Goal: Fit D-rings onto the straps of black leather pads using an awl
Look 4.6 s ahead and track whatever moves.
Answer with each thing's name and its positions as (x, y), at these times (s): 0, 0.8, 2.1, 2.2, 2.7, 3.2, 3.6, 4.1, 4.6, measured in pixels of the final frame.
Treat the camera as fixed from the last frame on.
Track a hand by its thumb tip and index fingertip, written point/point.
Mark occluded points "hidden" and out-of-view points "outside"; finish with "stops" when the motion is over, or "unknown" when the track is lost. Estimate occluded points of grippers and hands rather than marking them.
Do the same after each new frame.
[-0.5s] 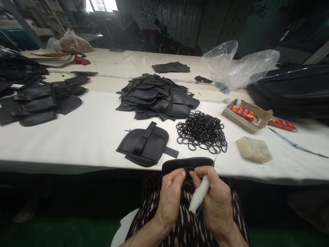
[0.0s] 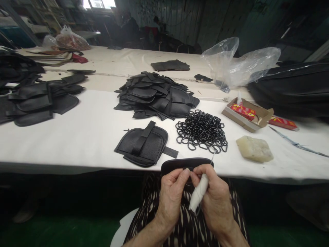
awl with white wrapped handle: (199, 191) (215, 181) (194, 186) (195, 186) (192, 186) (192, 187) (198, 195) (195, 205) (195, 206)
left hand: (189, 170)/(191, 183) (184, 166)/(188, 174) (183, 169)/(184, 183) (182, 169)/(184, 183) (185, 171)/(185, 181) (186, 170)/(185, 182) (183, 165)/(186, 175) stops
right hand: (193, 174)/(194, 180) (201, 159)/(209, 167) (189, 171)/(190, 178) (189, 171)/(190, 178) (190, 171)/(190, 178) (190, 171)/(190, 177) (191, 177)/(193, 182) (194, 185)/(191, 189) (193, 184)/(191, 189)

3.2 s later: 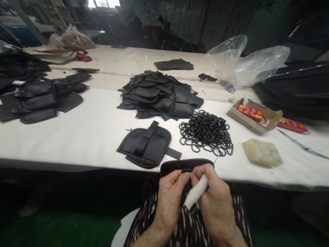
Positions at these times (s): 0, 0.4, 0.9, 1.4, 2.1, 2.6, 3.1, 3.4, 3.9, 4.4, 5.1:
awl with white wrapped handle: (196, 191) (203, 201) (200, 211) (200, 212) (203, 212) outside outside (320, 171) outside (260, 183) (245, 187)
black leather pad with strap: (187, 169) (187, 168) (188, 168) (188, 166) (188, 167) (193, 159) (192, 157) (192, 155) (194, 158) stops
black D-ring: hidden hidden (187, 186) (187, 186) (186, 188) (193, 176) (192, 173) (192, 171) (193, 172) (198, 175) (197, 176)
left hand: (190, 173)/(188, 185) (187, 168)/(191, 178) (189, 169)/(193, 177) (189, 169)/(193, 178) (190, 169)/(192, 175) (193, 164)/(195, 165) unknown
right hand: (194, 174)/(194, 181) (196, 181)/(197, 186) (198, 189)/(195, 194) (197, 188)/(195, 194) (198, 188)/(199, 196) (305, 196)/(273, 178) (299, 153)/(295, 165) (290, 151)/(289, 163) (306, 162)/(299, 171) (232, 164)/(228, 177) (214, 171)/(214, 178)

